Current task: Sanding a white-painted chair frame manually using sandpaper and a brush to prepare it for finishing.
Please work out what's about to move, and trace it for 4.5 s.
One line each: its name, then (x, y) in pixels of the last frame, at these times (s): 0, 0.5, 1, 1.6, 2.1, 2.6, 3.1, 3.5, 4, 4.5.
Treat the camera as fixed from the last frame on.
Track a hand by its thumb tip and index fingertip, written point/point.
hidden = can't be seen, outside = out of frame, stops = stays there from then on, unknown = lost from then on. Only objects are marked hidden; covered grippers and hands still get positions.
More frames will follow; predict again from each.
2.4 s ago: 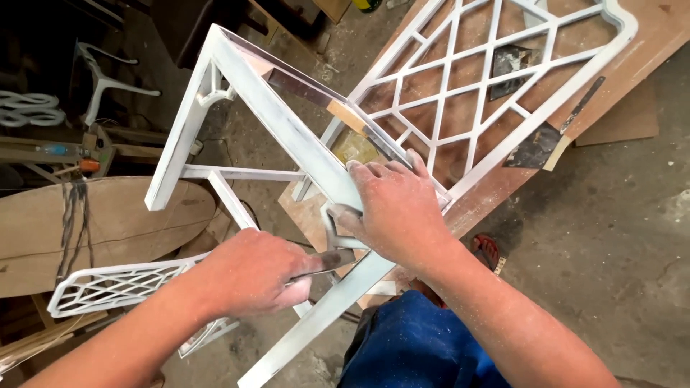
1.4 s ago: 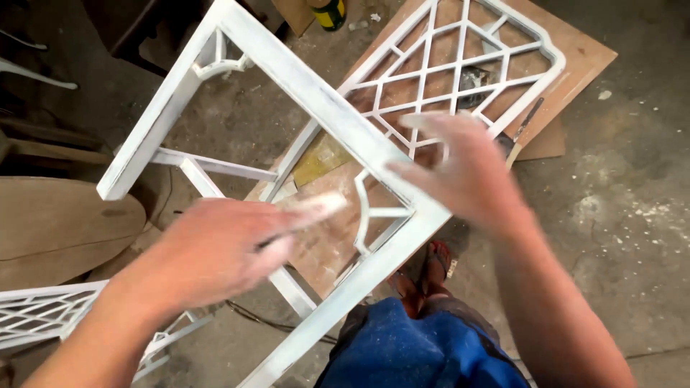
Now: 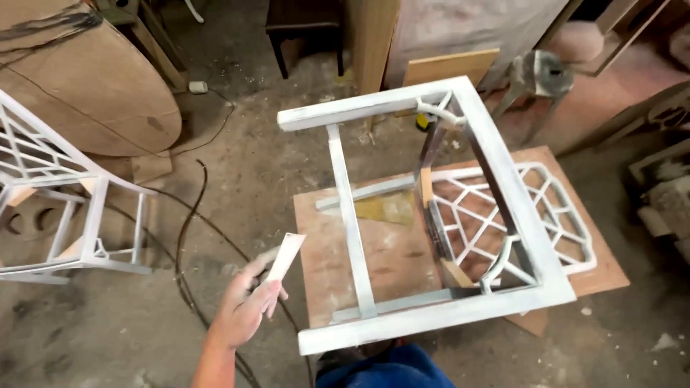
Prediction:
folded piece of sandpaper: (284, 260) (284, 272) (412, 286) (500, 257) (519, 252) (508, 253) (514, 244) (524, 244) (523, 245) (530, 258)
left hand: (276, 279)/(283, 249) (278, 290)/(293, 263) (407, 310)/(407, 278) (498, 259)/(483, 255) (535, 244)/(514, 260) (516, 256)/(511, 262) (520, 249)/(520, 255) (528, 244)/(529, 254) (528, 248)/(527, 257) (530, 245)/(533, 245)

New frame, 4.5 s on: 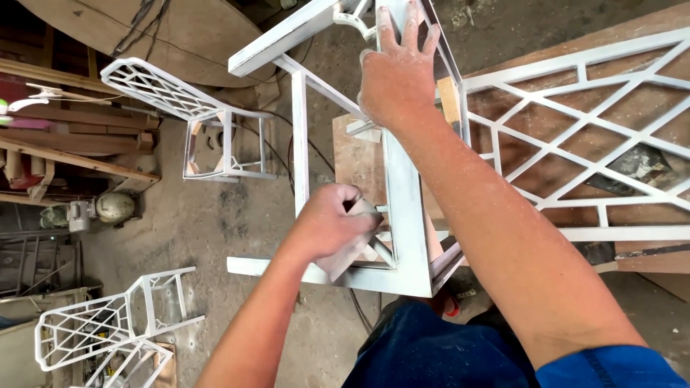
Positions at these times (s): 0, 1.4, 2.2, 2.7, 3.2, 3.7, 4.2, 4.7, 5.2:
folded piece of sandpaper: (351, 237) (329, 239) (376, 218) (357, 221) (325, 229) (373, 250) (372, 256) (380, 250) (363, 253)
left hand: (374, 220)/(362, 223) (361, 219)/(349, 222) (369, 218)/(361, 227) (364, 225)/(350, 236) (324, 232)/(329, 219) (358, 267)/(376, 261) (372, 277)/(350, 282) (374, 272)/(380, 267) (347, 285)/(360, 278)
right hand: (385, 89)/(374, 87) (389, 86)/(376, 87) (389, 86)/(376, 84) (394, 84)/(367, 77) (376, 89)/(367, 70) (372, 88)/(371, 64) (373, 84)/(370, 60) (369, 82)/(369, 57) (374, 82)/(371, 62)

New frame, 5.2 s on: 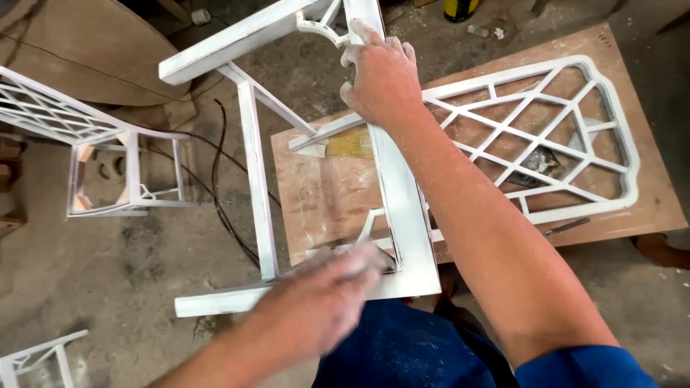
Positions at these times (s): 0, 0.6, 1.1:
folded piece of sandpaper: (372, 260) (361, 242) (375, 249)
left hand: (363, 296)/(370, 287) (362, 259)/(363, 254) (386, 260)/(361, 265)

